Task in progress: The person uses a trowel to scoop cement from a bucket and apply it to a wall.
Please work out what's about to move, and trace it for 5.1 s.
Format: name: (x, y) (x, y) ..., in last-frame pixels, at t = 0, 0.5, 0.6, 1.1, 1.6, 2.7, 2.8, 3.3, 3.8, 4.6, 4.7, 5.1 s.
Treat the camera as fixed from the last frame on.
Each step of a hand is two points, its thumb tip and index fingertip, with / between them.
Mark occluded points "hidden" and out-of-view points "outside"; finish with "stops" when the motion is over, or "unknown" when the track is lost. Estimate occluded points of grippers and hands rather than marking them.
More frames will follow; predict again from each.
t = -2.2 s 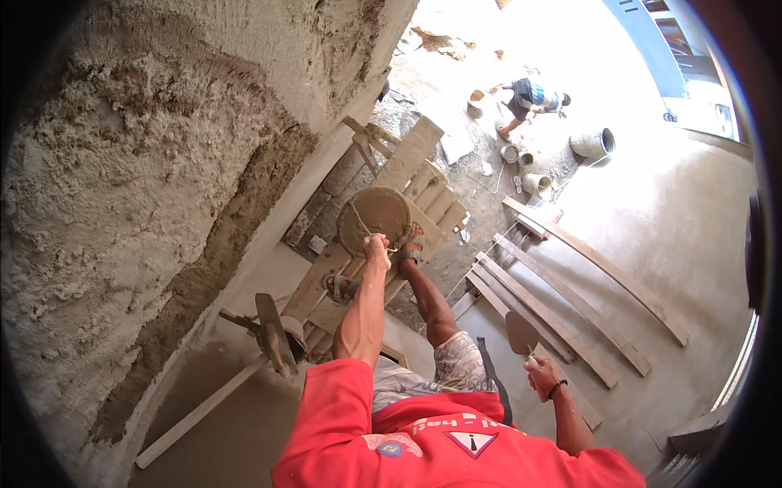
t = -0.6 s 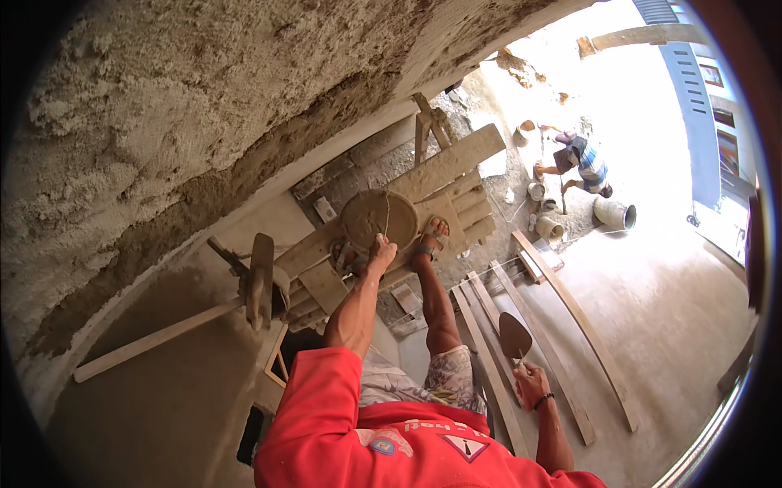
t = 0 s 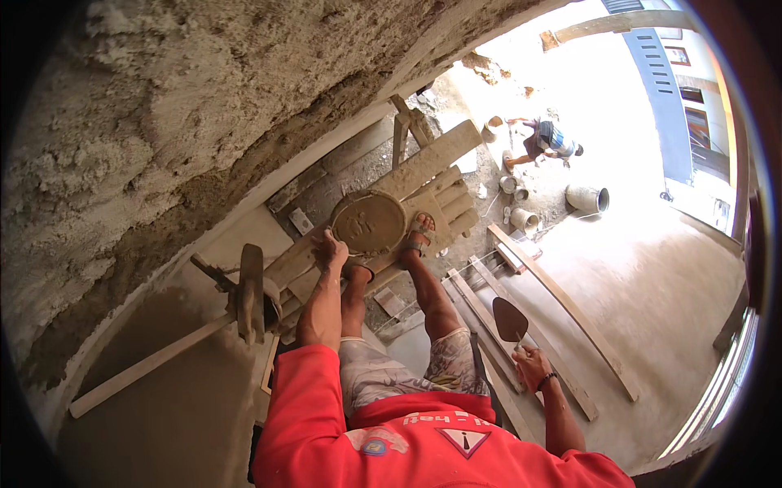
pointed trowel with wooden handle: (512, 325) (532, 280) (521, 227) (453, 181) (434, 189) (365, 227) (364, 233) (376, 195) (388, 207) (386, 210) (385, 210) (338, 192)
left hand: (339, 241)/(327, 230) (313, 252)/(305, 244) (313, 258)/(305, 252) (381, 277)/(379, 270) (366, 296)/(362, 291) (337, 235)/(334, 231) (341, 230)/(339, 223) (339, 232)/(339, 228) (338, 230)/(338, 227) (340, 230)/(338, 228) (339, 230)/(336, 227) (337, 256)/(324, 248)
right hand: (514, 357)/(515, 361) (534, 314)/(537, 305) (535, 266)/(535, 257) (492, 197)/(484, 188) (470, 185)/(464, 182) (359, 232)/(351, 228) (367, 234)/(362, 231) (396, 182)/(389, 180) (403, 203)/(401, 199) (412, 196)/(402, 191) (407, 194)/(399, 189) (380, 178)/(367, 170)

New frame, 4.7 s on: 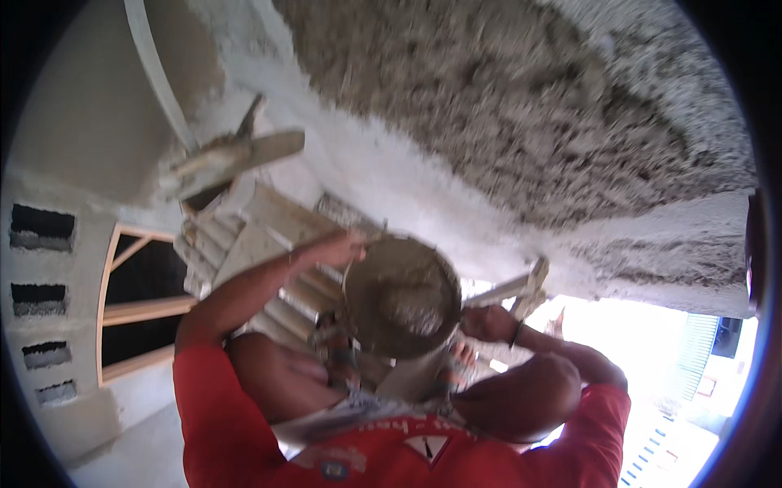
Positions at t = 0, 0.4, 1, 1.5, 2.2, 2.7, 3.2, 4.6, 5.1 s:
pointed trowel with wooden handle: (423, 312) (474, 203) hidden (470, 278) (420, 303) (428, 259) (279, 214) (421, 301) (435, 205)
left hand: (365, 257)/(364, 251) (330, 262)/(333, 238) (306, 273)/(308, 246) (332, 285)/(333, 244) (323, 265)/(320, 228) (314, 261)/(310, 218) (298, 262)/(296, 224) (315, 259)/(314, 221) (316, 266)/(310, 237)
right hand: (463, 330)/(463, 316) (527, 263)/(534, 235) unknown

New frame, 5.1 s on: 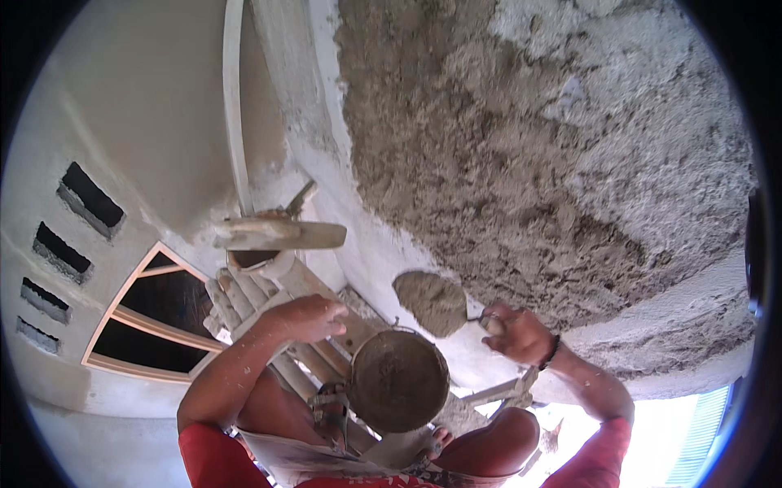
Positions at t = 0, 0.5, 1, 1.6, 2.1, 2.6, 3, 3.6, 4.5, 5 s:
pointed trowel with wooden handle: (440, 306) (210, 66) (429, 245) (467, 280) (457, 304) (414, 310) (416, 339) (410, 372) (423, 384) (427, 397)
white bucket full of cement: hidden (145, 409) (192, 303) (202, 287) (210, 279) (220, 285) stops
left hand: (343, 333)/(343, 313) (358, 335)/(359, 314) (383, 345)/(385, 321) (212, 316)/(213, 318) (205, 301)/(209, 300) (241, 297)/(230, 302) (222, 304)/(231, 309) (354, 379)/(358, 373) (359, 377)/(359, 377) (355, 382)/(356, 377)
right hand: (487, 340)/(488, 320) (477, 85)/(421, 33) (650, 135)/(636, 120) (501, 308)/(500, 297) (486, 330)/(488, 318) (443, 327)/(446, 315) (458, 354)/(454, 335) (445, 375)/(439, 367) (467, 395)/(465, 386) (460, 408)/(458, 395)

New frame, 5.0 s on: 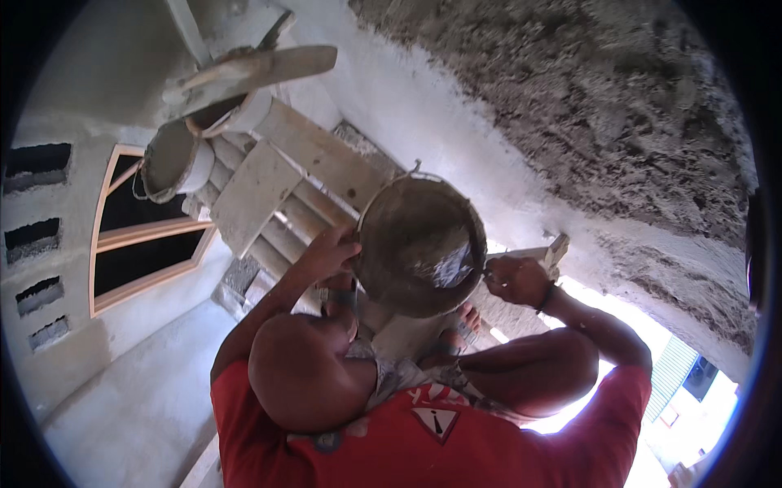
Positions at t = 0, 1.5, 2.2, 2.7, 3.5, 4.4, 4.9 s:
pointed trowel with wooden handle: (450, 266) hidden (429, 236) (445, 242) hidden (482, 229) (427, 249)
left hand: (357, 249)/(358, 241) (269, 163)/(260, 114) (374, 234)/(374, 181) (374, 231)/(371, 182) (375, 230)/(363, 198) (358, 228)/(348, 190) (346, 197)/(340, 153)

